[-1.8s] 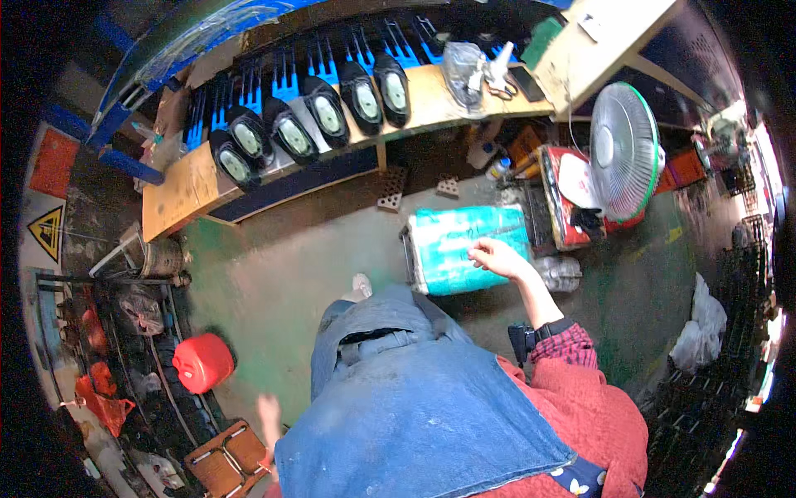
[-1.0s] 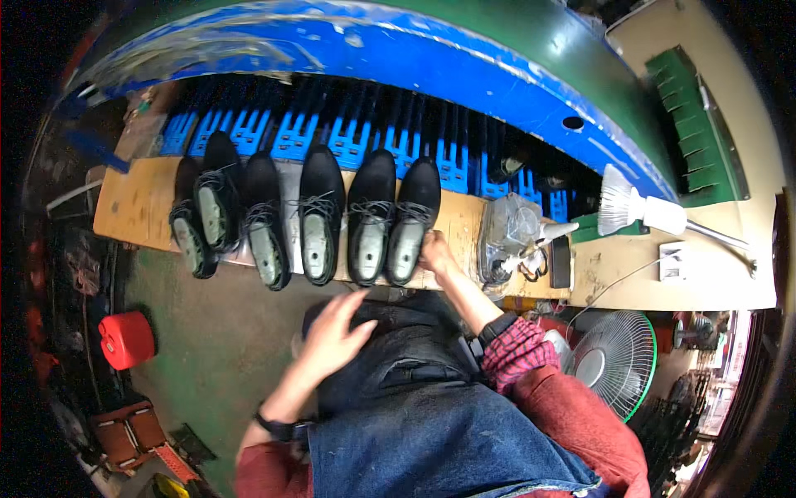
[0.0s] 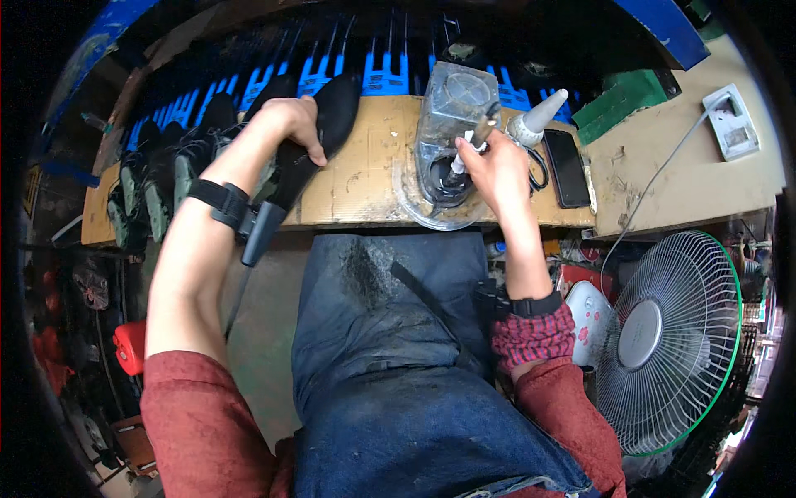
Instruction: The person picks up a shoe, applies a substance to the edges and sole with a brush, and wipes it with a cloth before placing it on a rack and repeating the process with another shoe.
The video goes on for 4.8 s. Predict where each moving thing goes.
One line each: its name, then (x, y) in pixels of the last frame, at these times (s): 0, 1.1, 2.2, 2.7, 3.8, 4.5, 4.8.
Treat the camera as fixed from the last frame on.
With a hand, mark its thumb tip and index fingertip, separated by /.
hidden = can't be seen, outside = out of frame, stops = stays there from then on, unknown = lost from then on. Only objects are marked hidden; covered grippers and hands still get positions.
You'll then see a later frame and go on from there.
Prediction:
brush with cloth-wrapped handle: (474, 141) (432, 184) (382, 219) (396, 361) (407, 220) (503, 188) (364, 149)
black leather lace-up shoe: (313, 139) (317, 268) (320, 272) (326, 261) (329, 251) (336, 239) (336, 243)
left hand: (317, 163)/(299, 109) (292, 256)/(293, 241) (297, 255)/(295, 244) (318, 243)/(295, 219) (308, 283)/(341, 222) (299, 265)/(317, 250) (320, 268)/(317, 246)
right hand: (458, 139)/(476, 145) (433, 176)/(431, 177) (372, 201)/(377, 205) (375, 377)/(400, 333) (387, 224)/(409, 205) (489, 173)/(499, 173) (353, 138)/(367, 147)

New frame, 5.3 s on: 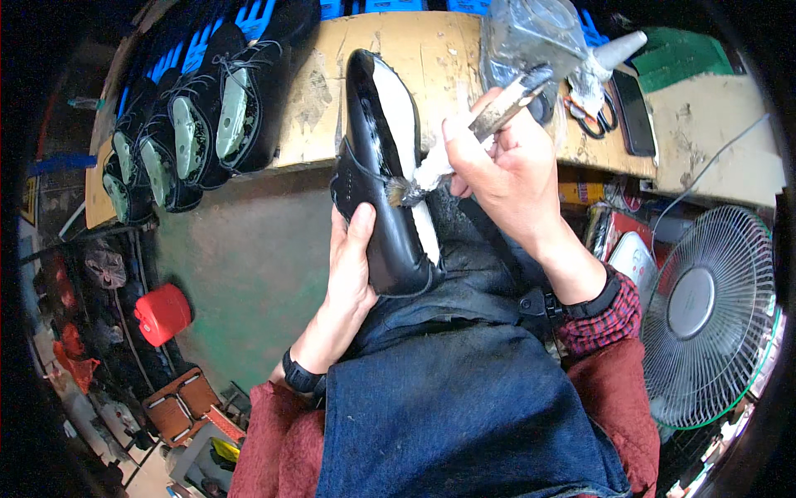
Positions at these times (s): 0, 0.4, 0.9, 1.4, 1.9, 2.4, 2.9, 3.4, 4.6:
brush with cloth-wrapped handle: (470, 137) (517, 227) (351, 193) (471, 182) (491, 106) (429, 108) (610, 101) (599, 111) (587, 132)
black leather lace-up shoe: (383, 174) (383, 174) (367, 260) (335, 241) (339, 183) (351, 172) (372, 53) outside outside
black leather lace-up shoe: (257, 90) (257, 90) (257, 90) (257, 90) (257, 90) (257, 90) (257, 90) (257, 90) (372, 183)
left hand: (365, 205)/(362, 182) (349, 188)/(384, 171) (319, 195)/(347, 181) (300, 190)/(362, 174) (309, 188)/(373, 170) (323, 173)/(364, 153) (381, 41)/(339, 16) outside (350, 165)/(332, 136)
right hand: (441, 131)/(458, 132) (469, 236)/(487, 218) (402, 287)/(412, 198) (474, 236)/(481, 173) (429, 212)/(434, 161) (400, 108)/(417, 97) (621, 82)/(609, 74) (597, 107)/(598, 103) (584, 113)/(581, 114)

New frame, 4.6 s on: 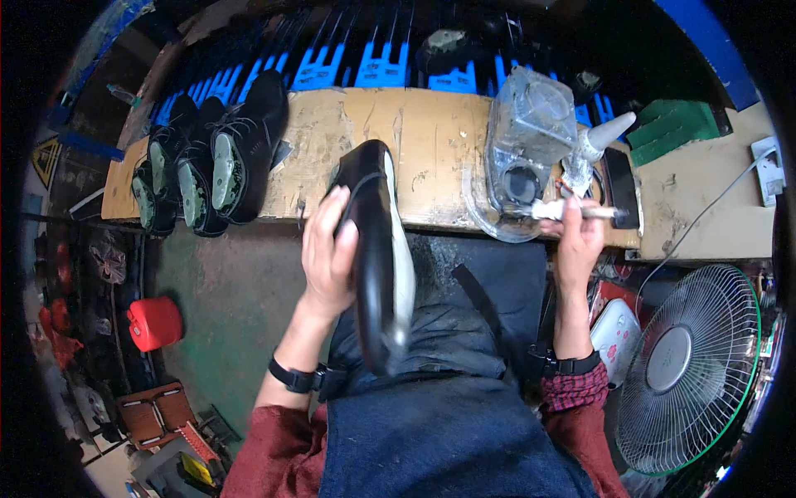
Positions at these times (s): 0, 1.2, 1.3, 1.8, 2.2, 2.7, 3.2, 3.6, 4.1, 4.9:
brush with cloth-wrapped handle: (566, 212) (447, 187) (465, 218) (495, 279) (501, 406) (533, 152) (480, 106) (474, 254) (577, 186) (445, 190)
black leather lace-up shoe: (376, 249) (383, 275) (382, 276) (386, 281) (381, 261) (390, 252) (384, 249) (376, 259) (391, 238) (402, 245)
left hand: (359, 230)/(348, 205) (364, 273)/(354, 240) (370, 263)/(362, 255) (377, 252)/(363, 235) (372, 234)/(352, 177) (381, 341)/(384, 241) (376, 329)/(393, 248) (353, 271)/(393, 231) (340, 257)/(392, 257) (368, 263)/(404, 261)
right hand: (565, 195)/(563, 195) (443, 162)/(444, 180) (456, 197)/(461, 212) (490, 273)/(502, 267) (462, 412)/(505, 379) (572, 123)/(549, 127) (496, 84)/(486, 94) (460, 249)/(475, 233) (567, 180)/(574, 181) (426, 181)/(441, 185)

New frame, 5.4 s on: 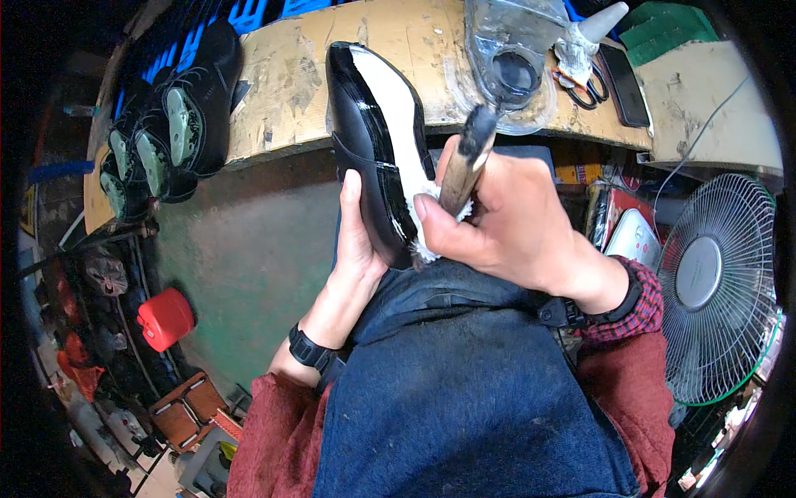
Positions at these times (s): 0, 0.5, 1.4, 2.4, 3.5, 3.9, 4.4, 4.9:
brush with cloth-wrapped handle: (455, 187) (304, 132) (421, 12) (503, 8) (496, 135) (601, 84) (568, 70) (547, 69)
black leather lace-up shoe: (379, 152) (381, 252) (342, 149) (357, 142) (324, 53) outside outside outside
black leather lace-up shoe: (201, 102) (201, 102) (201, 102) (201, 102) (201, 102) (201, 102) (207, 97) (245, 70)
left hand: (344, 165)/(394, 153) (317, 173)/(358, 152) (320, 164)/(380, 153) (365, 186)/(339, 149) (325, 98)/(293, 75) outside (234, 71)/(193, 45) (246, 118)/(239, 21)
right hand: (417, 194)/(442, 185) (361, 250)/(393, 160) (387, 58)/(368, 47) outside (490, 121)/(495, 119) (606, 69)/(602, 74) (558, 70)/(559, 62) (537, 70)/(543, 57)

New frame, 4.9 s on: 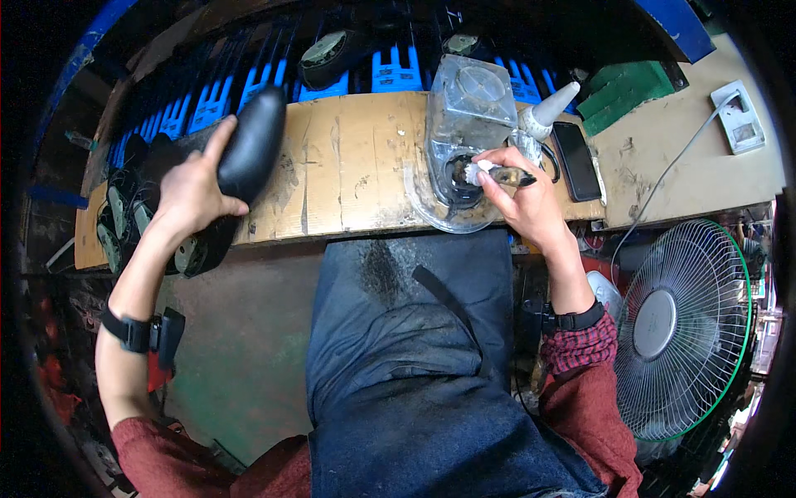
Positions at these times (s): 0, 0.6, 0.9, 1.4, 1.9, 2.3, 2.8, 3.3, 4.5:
brush with cloth-wrapped handle: (495, 174) (410, 177) (384, 202) (361, 168) (425, 308) (461, 429) (417, 145) (426, 242) (362, 140)
black leather lace-up shoe: (236, 174) (331, 296) (333, 297) (335, 298) (340, 298) (329, 277) (340, 267) (340, 264) (346, 257)
left hand: (236, 213)/(231, 118) (302, 284)/(297, 282) (307, 300)/(300, 276) (312, 303)/(302, 276) (318, 275)/(307, 270) (319, 264)/(286, 231) (342, 361)/(320, 247) (322, 313)/(340, 239) (323, 292)/(326, 266)
right hand: (485, 176)/(491, 162) (415, 161)/(410, 170) (371, 177)/(377, 190) (352, 145)/(359, 161) (400, 287)/(412, 285) (434, 449)/(453, 409) (442, 90)/(428, 114) (410, 246)/(421, 228) (345, 129)/(361, 142)

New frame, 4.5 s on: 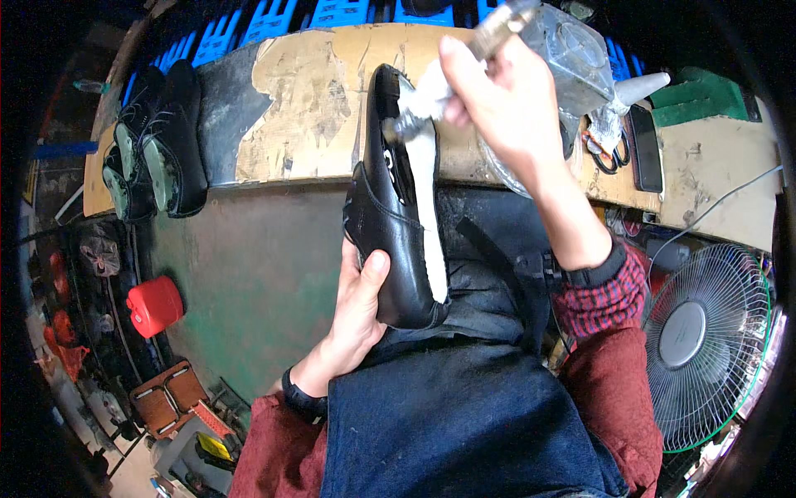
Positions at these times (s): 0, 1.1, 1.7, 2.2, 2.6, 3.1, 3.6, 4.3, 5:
brush with cloth-wrapped handle: (454, 72) (319, 319) (352, 220) (286, 78) (268, 155) (442, 65) (514, 1) (595, 141) (601, 146)
black leather lace-up shoe: (398, 205) (363, 293) (312, 271) (319, 251) (308, 268) (329, 186) (372, 189) (330, 49) outside
left hand: (377, 250)/(374, 215) (317, 222)/(363, 210) (293, 236)/(369, 210) (314, 245)/(382, 215) (293, 235)/(359, 209) (286, 222)/(374, 211) (395, 306)/(310, 220) (337, 101)/(259, 56) (217, 83)/(178, 79)
right hand: (437, 55)/(449, 75) (406, 352)/(414, 273) (434, 228)/(440, 182) (399, 185)/(402, 150) (423, 206)/(420, 165) (465, 101)/(461, 84) outside (603, 127)/(592, 128) (608, 139)/(605, 133)

